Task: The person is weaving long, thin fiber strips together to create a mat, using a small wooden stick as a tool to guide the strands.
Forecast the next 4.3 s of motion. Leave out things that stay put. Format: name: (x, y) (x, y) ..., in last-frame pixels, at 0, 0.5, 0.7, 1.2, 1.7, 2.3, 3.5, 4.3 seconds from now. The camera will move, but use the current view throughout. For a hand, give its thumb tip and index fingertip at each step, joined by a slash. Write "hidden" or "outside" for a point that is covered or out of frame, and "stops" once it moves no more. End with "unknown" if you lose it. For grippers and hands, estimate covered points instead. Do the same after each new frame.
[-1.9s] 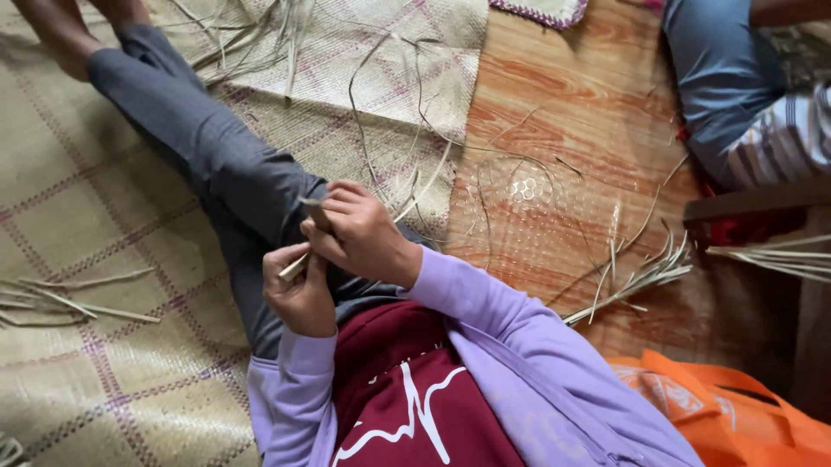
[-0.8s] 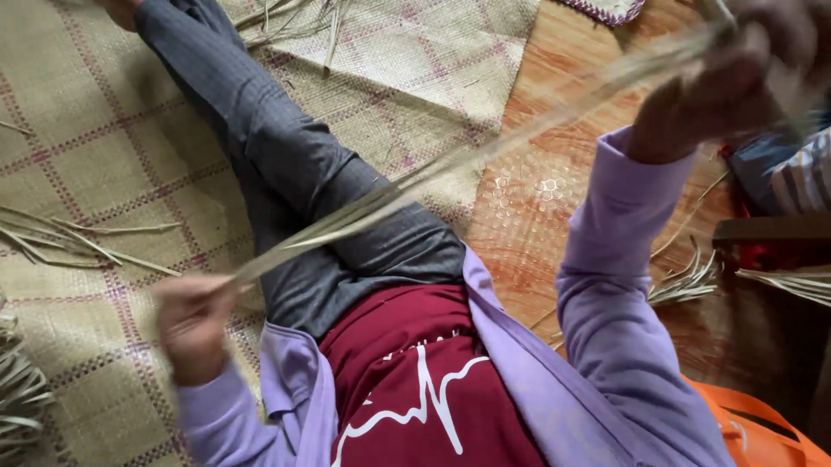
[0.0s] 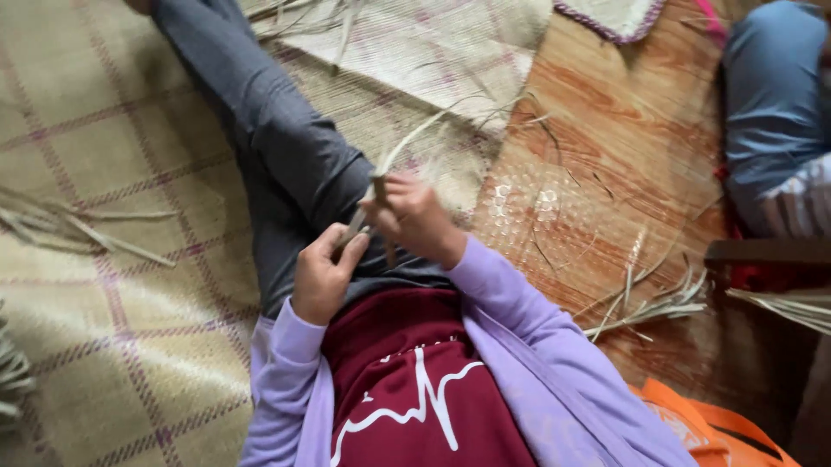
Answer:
small flat wooden stick: (384, 218) (390, 213) (432, 186) (469, 174) (493, 163) (407, 219) (482, 132) (450, 161)
bunch of long pale fiber strips: (384, 169) (379, 192) (356, 197) (326, 155) (325, 162) (306, 164) (305, 171) (323, 165)
left hand: (366, 241)/(363, 247) (355, 252)/(348, 260) (294, 271)/(294, 275) (224, 225)/(235, 201) (346, 243)/(344, 248) (394, 236)/(392, 239) (387, 255)/(388, 274) (405, 280)/(411, 297)
right hand: (367, 201)/(377, 216) (370, 196)/(391, 207) (418, 166)/(437, 177) (450, 156)/(463, 178) (490, 122)/(494, 129) (388, 198)/(403, 215) (472, 109)/(476, 136) (435, 146)/(454, 158)

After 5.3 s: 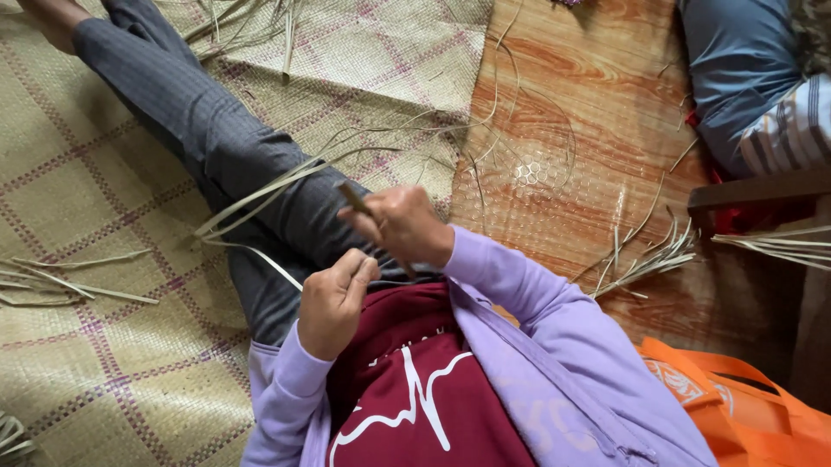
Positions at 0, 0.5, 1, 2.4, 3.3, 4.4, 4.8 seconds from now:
small flat wooden stick: (375, 228) (452, 131) (398, 215) (401, 214) (414, 198) (361, 213) (456, 120)
bunch of long pale fiber strips: (270, 189) (262, 195) (235, 192) (251, 187) (249, 187) (249, 192) (256, 188)
left hand: (372, 264)/(379, 280) (350, 297)/(365, 316) (327, 235)/(336, 237) (289, 255)/(296, 257) (143, 273)/(151, 275) (334, 241)/(333, 244) (325, 249)/(326, 255)
right hand: (349, 216)/(377, 227) (430, 109)/(450, 131) (393, 208)/(392, 210) (397, 188)/(388, 193) (404, 164)/(424, 195) (360, 215)/(351, 205) (437, 117)/(429, 116)

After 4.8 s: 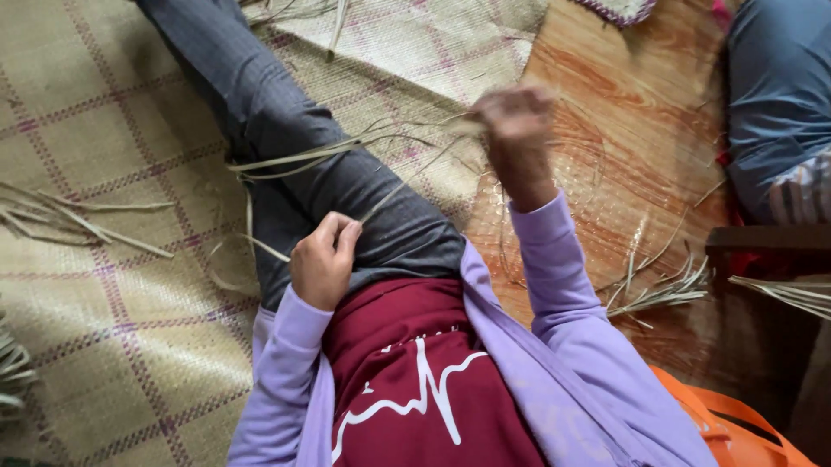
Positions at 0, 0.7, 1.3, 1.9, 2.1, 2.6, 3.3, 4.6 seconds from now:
small flat wooden stick: (500, 119) (428, 191) (423, 187) (432, 144) (455, 117) (518, 83) (407, 203) (397, 220)
bunch of long pale fiber strips: (299, 160) (298, 166) (299, 158) (295, 157) (296, 149) (303, 152) (300, 163) (318, 159)
left hand: (356, 228)/(355, 234) (398, 200)/(395, 208) (390, 184)/(392, 194) (397, 201)/(394, 209) (397, 214)/(396, 221) (376, 248)/(377, 250) (397, 221)/(393, 222) (378, 240)/(376, 243)
right hand: (481, 114)/(474, 112) (407, 172)/(402, 173) (399, 170)/(393, 166) (422, 120)/(415, 113) (449, 89)/(442, 82) (511, 63)/(509, 63) (383, 186)/(405, 205) (380, 191)/(389, 210)

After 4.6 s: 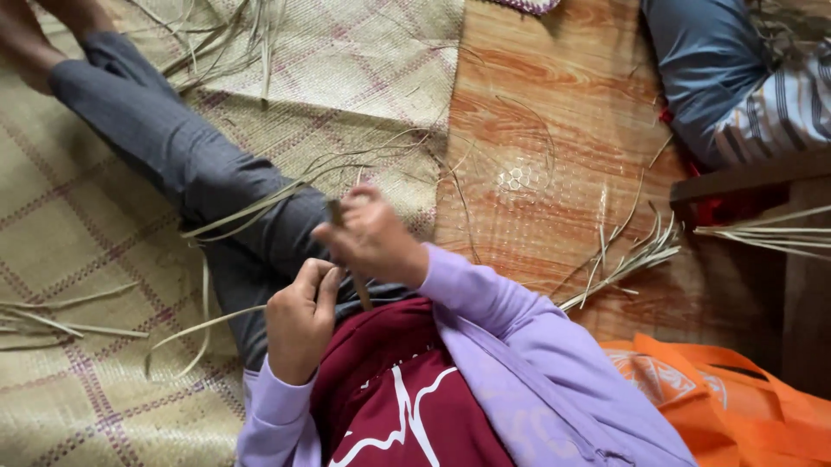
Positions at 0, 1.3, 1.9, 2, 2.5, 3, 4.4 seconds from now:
small flat wooden stick: (348, 252) (486, 130) (375, 229) (379, 214) (448, 148) (420, 159) (342, 219)
bunch of long pale fiber strips: (253, 209) (259, 207) (253, 203) (254, 203) (250, 201) (241, 219) (222, 215)
left hand: (333, 276)/(333, 278) (262, 342)/(258, 330) (371, 253)/(370, 263) (370, 255)/(371, 264) (249, 370)/(258, 373) (279, 250)/(282, 245) (284, 243)/(276, 232)
right hand: (323, 227)/(339, 243) (495, 98)/(479, 130) (346, 212)/(376, 224) (352, 197)/(380, 210) (432, 121)/(447, 148) (409, 158)/(403, 162) (340, 216)/(357, 237)

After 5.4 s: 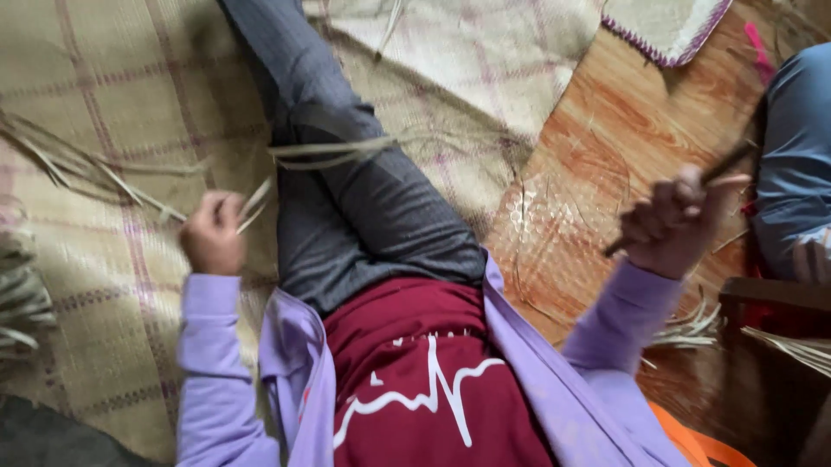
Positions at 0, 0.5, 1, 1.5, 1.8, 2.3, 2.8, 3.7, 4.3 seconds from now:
small flat wooden stick: (678, 198) (485, 200) (449, 212) (466, 226) (577, 221) (527, 217) (522, 192) (426, 228) (488, 168)
bunch of long pale fiber strips: (331, 150) (331, 158) (330, 159) (330, 160) (328, 161) (328, 162) (329, 164) (341, 165) (357, 166)
left hand: (234, 203)/(238, 209) (410, 229)/(411, 228) (381, 213)/(383, 219) (363, 219)/(361, 225) (270, 201)/(270, 206) (317, 198)/(324, 207) (356, 221)/(354, 228) (417, 251)/(411, 260) (264, 319)/(265, 312)
right hand: (728, 171)/(682, 204) (479, 184)/(473, 162) (453, 206)/(443, 206) (468, 202)/(487, 230) (597, 181)/(593, 219) (520, 211)/(524, 224) (514, 147)/(523, 176) (407, 203)/(429, 225) (485, 138)/(492, 169)

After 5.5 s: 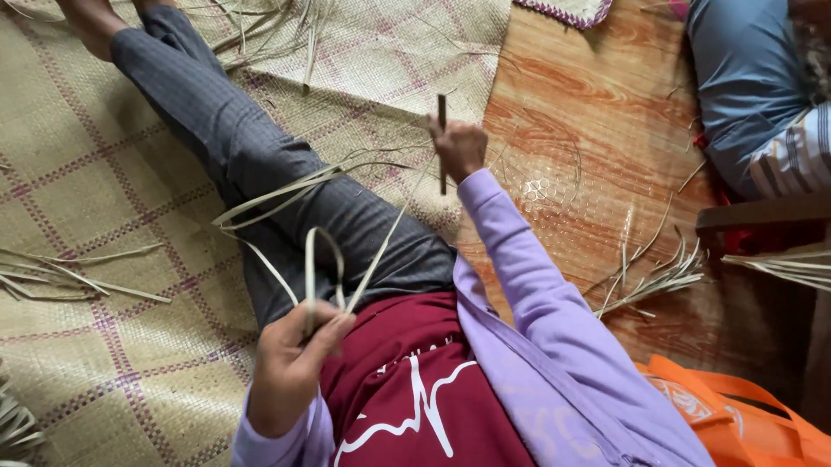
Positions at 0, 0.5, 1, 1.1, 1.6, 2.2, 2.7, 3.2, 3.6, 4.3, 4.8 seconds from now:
small flat wooden stick: (441, 144) (449, 179) (552, 129) (576, 111) (399, 202) (355, 236) (415, 197) (306, 199) (301, 203) (355, 222) (304, 213)
bunch of long pale fiber strips: (279, 195) (283, 189) (286, 199) (235, 171) (298, 217) (283, 161) (238, 162) (206, 129) (192, 135) (199, 131) (199, 126)
left hand: (340, 333)/(346, 339) (347, 257)/(364, 264) (284, 261)/(285, 265) (273, 254)/(271, 262) (298, 236)/(315, 242) (355, 248)/(350, 261) (215, 210)/(210, 200) (301, 202)/(305, 208) (290, 204)/(297, 211) (163, 218)/(184, 209) (296, 214)/(305, 224)
right hand: (433, 115)/(445, 144) (434, 162)/(423, 164) (564, 105)/(555, 129) (611, 87)/(569, 105) (427, 165)/(378, 185) (362, 230)/(379, 258) (420, 169)/(421, 208) (313, 194)/(314, 229) (310, 197)/(318, 234) (354, 182)/(362, 228) (315, 207)/(324, 245)

